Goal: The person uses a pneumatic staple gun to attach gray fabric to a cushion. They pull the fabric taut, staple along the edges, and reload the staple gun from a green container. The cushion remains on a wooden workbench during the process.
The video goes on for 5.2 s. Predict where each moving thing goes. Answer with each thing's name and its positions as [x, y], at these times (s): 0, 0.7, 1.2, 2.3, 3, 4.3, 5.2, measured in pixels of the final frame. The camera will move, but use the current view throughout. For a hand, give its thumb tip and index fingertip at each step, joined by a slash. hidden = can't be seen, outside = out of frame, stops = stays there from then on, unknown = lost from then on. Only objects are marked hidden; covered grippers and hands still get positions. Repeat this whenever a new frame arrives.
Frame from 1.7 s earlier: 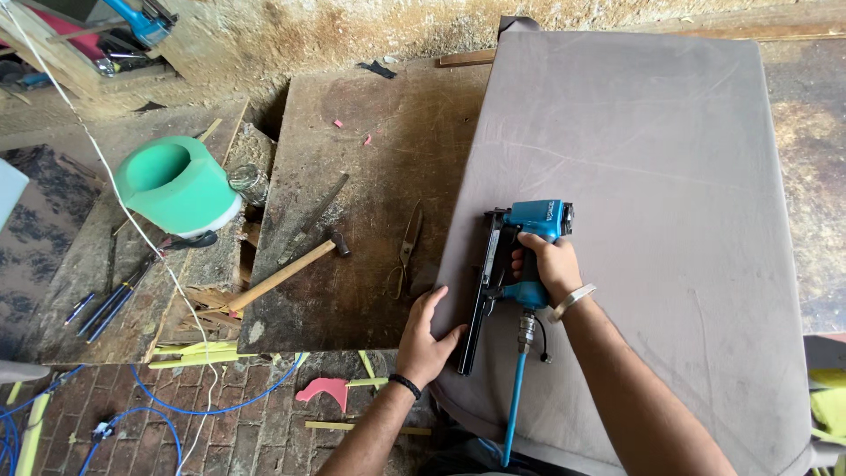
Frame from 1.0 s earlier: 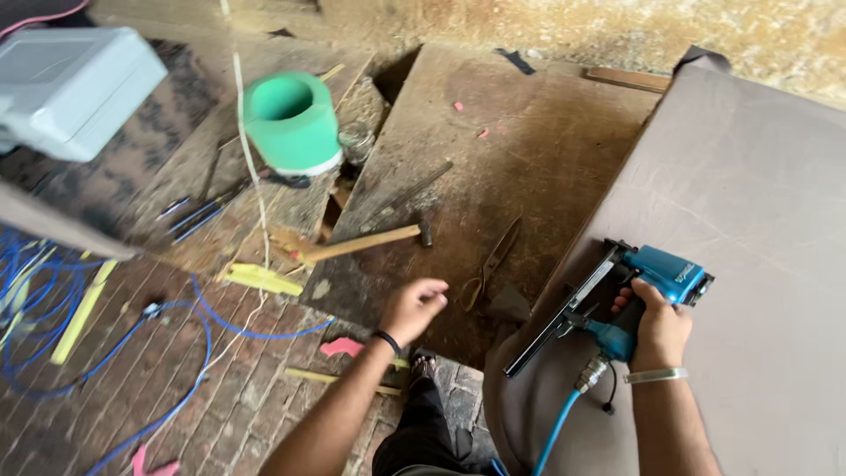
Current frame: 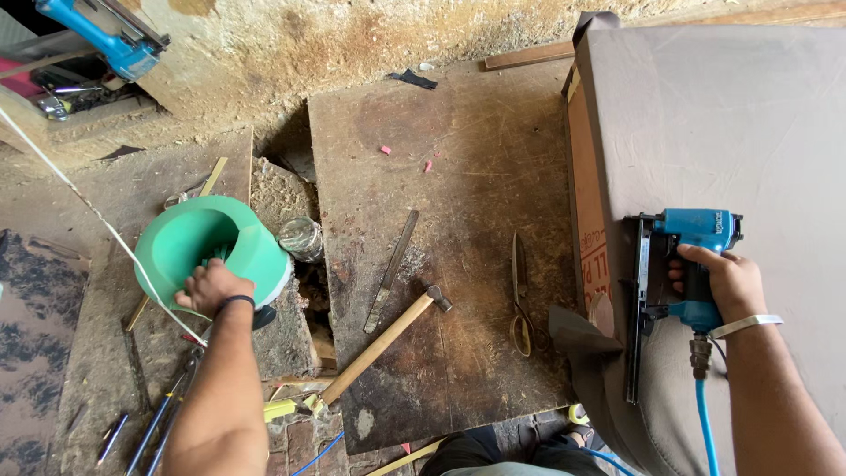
blue pneumatic staple gun: [687, 263] [679, 256] [684, 266] [690, 271] [690, 272] [757, 290] [745, 318]
green foam container: [211, 257] [360, 184] [458, 206] [451, 210] stops
strip of staples: hidden hidden hidden hidden hidden [655, 291] [709, 323]
left hand: [247, 281]/[223, 263] [382, 242]/[380, 240] [468, 256]/[460, 252] [445, 231]/[444, 234] [452, 235]/[445, 233] [670, 283]/[651, 281] [734, 301]/[723, 293]
right hand: [684, 254]/[687, 258] [678, 247]/[679, 249] [683, 254]/[685, 258] [685, 259]/[689, 263] [685, 261]/[692, 265] [795, 271]/[751, 283] [772, 308]/[733, 319]

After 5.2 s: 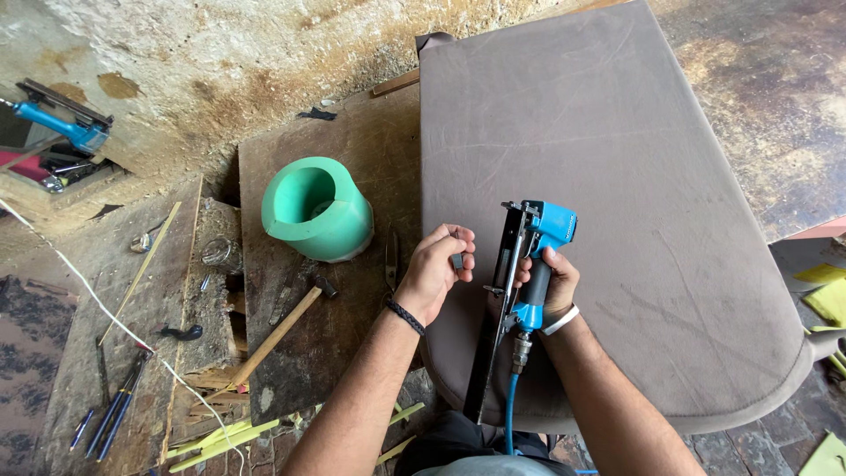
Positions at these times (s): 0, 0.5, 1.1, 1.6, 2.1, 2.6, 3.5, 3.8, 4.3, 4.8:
blue pneumatic staple gun: [534, 259] [545, 270] [603, 268] [686, 263] [669, 285] [699, 336] [776, 469] outside [781, 474] [702, 442]
strip of staples: [457, 260] [498, 237] hidden hidden hidden hidden hidden hidden hidden hidden
left hand: [465, 239]/[472, 235] [503, 232]/[493, 208] [550, 239]/[553, 236] [600, 272]/[616, 269] [598, 295]/[634, 307] [617, 319]/[647, 344] outside outside [712, 447]/outside [619, 396]/[642, 387]
right hand: [550, 247]/[529, 263] [558, 260]/[536, 278] [622, 264]/[595, 279] [702, 246]/[676, 260] [679, 273]/[664, 277] [720, 335]/[697, 323] [802, 459]/[752, 436] [833, 467]/[789, 455] outside/[756, 439] [674, 468]/[680, 464]

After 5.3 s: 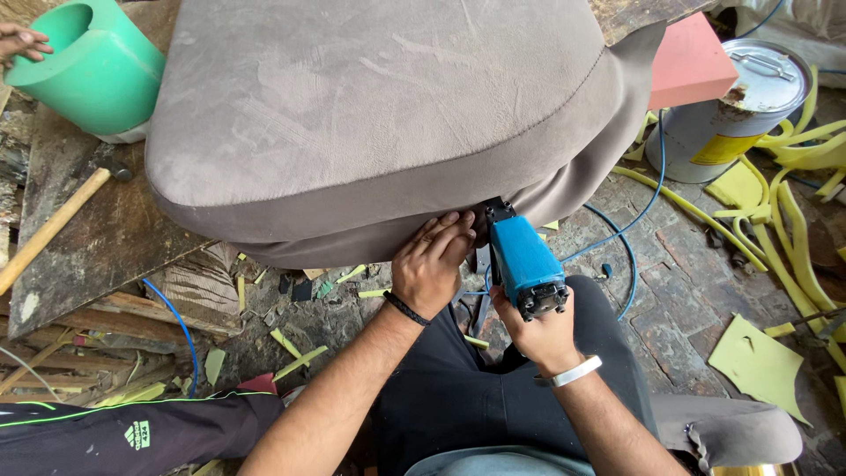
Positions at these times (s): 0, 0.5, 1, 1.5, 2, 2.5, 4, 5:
blue pneumatic staple gun: [524, 260] [503, 261] [480, 264] [447, 268] [512, 271] [533, 268] [535, 284] [543, 280]
left hand: [457, 241]/[466, 236] [458, 240]/[463, 243] [443, 257]/[446, 254] [414, 261]/[414, 267] [435, 241]/[443, 227] [475, 247]/[484, 198] [468, 201]/[466, 192] [456, 208]/[451, 212]
right hand: [493, 293]/[499, 291] [479, 294]/[489, 298] [463, 298]/[476, 292] [444, 301]/[449, 282] [483, 303]/[492, 302] [504, 299]/[509, 293] [505, 315]/[510, 292] [518, 305]/[519, 276]

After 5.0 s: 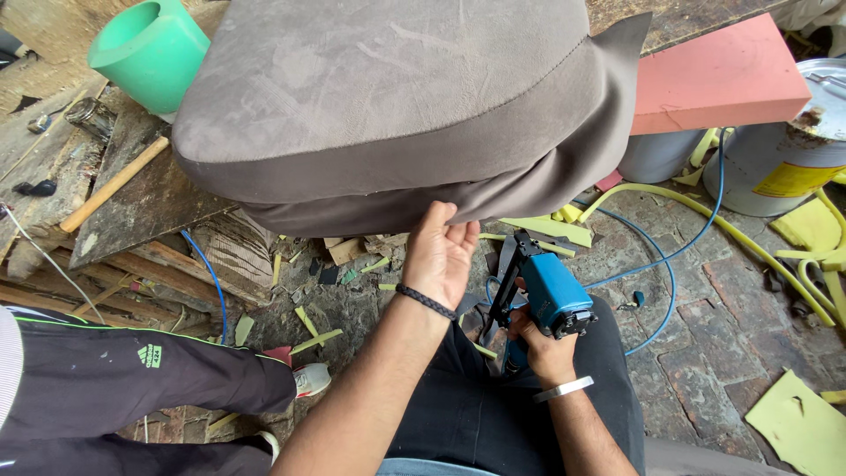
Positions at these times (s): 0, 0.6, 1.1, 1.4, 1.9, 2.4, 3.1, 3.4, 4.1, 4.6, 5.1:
blue pneumatic staple gun: [546, 292] [543, 292] [544, 292] [543, 292] [548, 293] [542, 270] [644, 198] [589, 270] [587, 284] [603, 281] [573, 239]
gray fabric-covered cushion: [403, 93] [403, 93] [403, 93] [403, 93] [403, 93] [401, 66] [481, 65] [472, 79] stops
left hand: [454, 203]/[450, 207] [460, 213]/[449, 226] [476, 245]/[474, 253] [465, 200]/[459, 182] [475, 234]/[483, 223] [278, 215]/[242, 206] [417, 233]/[418, 224] [425, 262]/[425, 241] [515, 237]/[531, 167] [521, 231]/[547, 161] [484, 260]/[488, 189]
right hand: [515, 314]/[522, 285] [514, 316]/[519, 285] [515, 316]/[520, 286] [513, 318]/[517, 286] [519, 317]/[525, 286] [503, 301]/[509, 276] [597, 213]/[622, 169] [549, 300]/[559, 253] [542, 308]/[553, 266] [557, 308]/[571, 260] [540, 272]/[544, 243]

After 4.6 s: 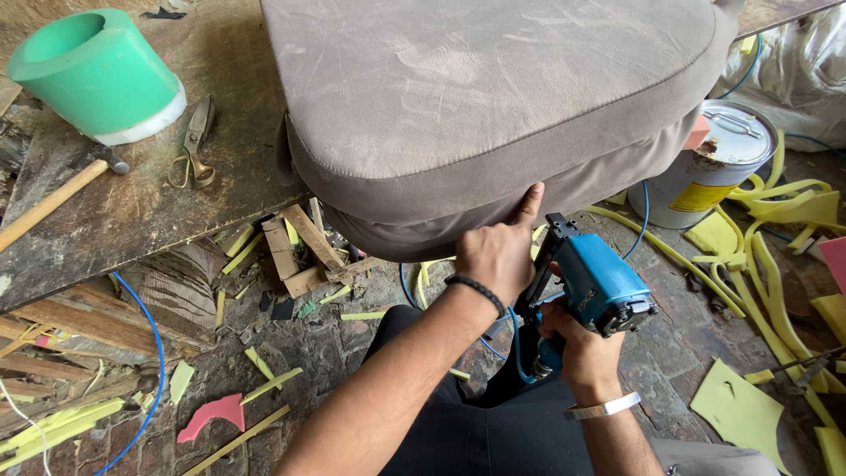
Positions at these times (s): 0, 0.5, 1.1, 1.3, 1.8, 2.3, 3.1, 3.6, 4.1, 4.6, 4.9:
blue pneumatic staple gun: [588, 284] [557, 250] [530, 265] [528, 267] [501, 273] [540, 302] [546, 316] [554, 317] [570, 335] [691, 312] [557, 108]
gray fabric-covered cushion: [489, 103] [489, 103] [489, 103] [489, 103] [489, 103] [489, 103] [489, 103] [489, 103] [472, 70] [435, 58] [316, 82]
left hand: [508, 245]/[528, 181] [476, 274]/[480, 206] [461, 285]/[459, 223] [456, 289]/[457, 232] [448, 290]/[451, 242] [461, 269]/[460, 233] [475, 288]/[453, 216] [478, 269]/[478, 239] [520, 250]/[514, 219] [451, 273]/[457, 245] [261, 273]/[274, 262]
right hand: [551, 313]/[558, 269] [530, 281]/[530, 255] [506, 296]/[504, 285] [504, 302]/[501, 275] [479, 307]/[480, 286] [506, 329]/[510, 291] [524, 342]/[511, 300] [527, 347]/[518, 300] [589, 340]/[572, 282] [682, 310]/[686, 244] [561, 159]/[541, 65]

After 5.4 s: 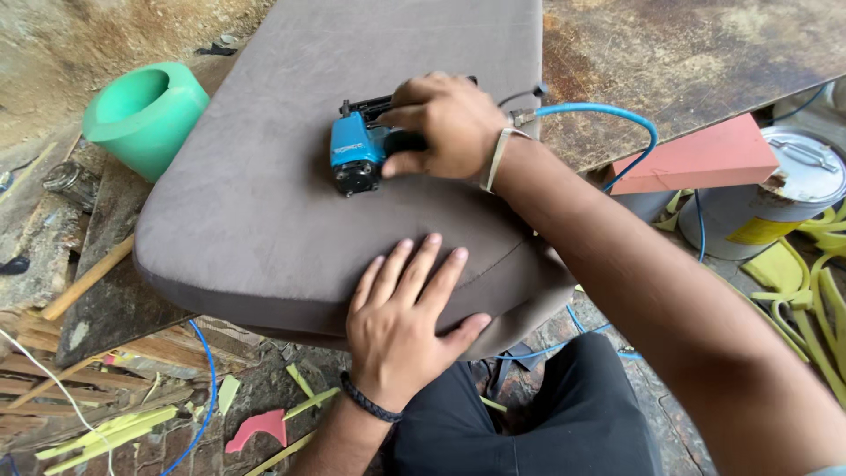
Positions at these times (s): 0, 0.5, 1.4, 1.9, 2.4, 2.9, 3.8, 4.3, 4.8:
blue pneumatic staple gun: [381, 138] [401, 136] [401, 136] [401, 136] [477, 108] [603, 296] [605, 297] [559, 256] [462, 271]
gray fabric-covered cushion: [364, 165] [420, 149] [420, 149] [420, 149] [420, 149] [420, 149] [420, 149] [391, 173] [334, 195]
left hand: [485, 311]/[459, 246] [523, 278]/[512, 224] [512, 251]/[484, 174] [516, 233]/[497, 195] [518, 223]/[495, 170] [516, 229]/[495, 172] [520, 229]/[497, 177] [457, 312]/[438, 269] [355, 301]/[328, 256]
right hand: [391, 175]/[384, 120] [539, 252]/[552, 212] [504, 228]/[507, 227] [454, 171]/[455, 127] [498, 150]/[508, 75] [587, 313]/[569, 297] [572, 313]/[564, 302] [519, 288]/[526, 275] [425, 309]/[442, 290]

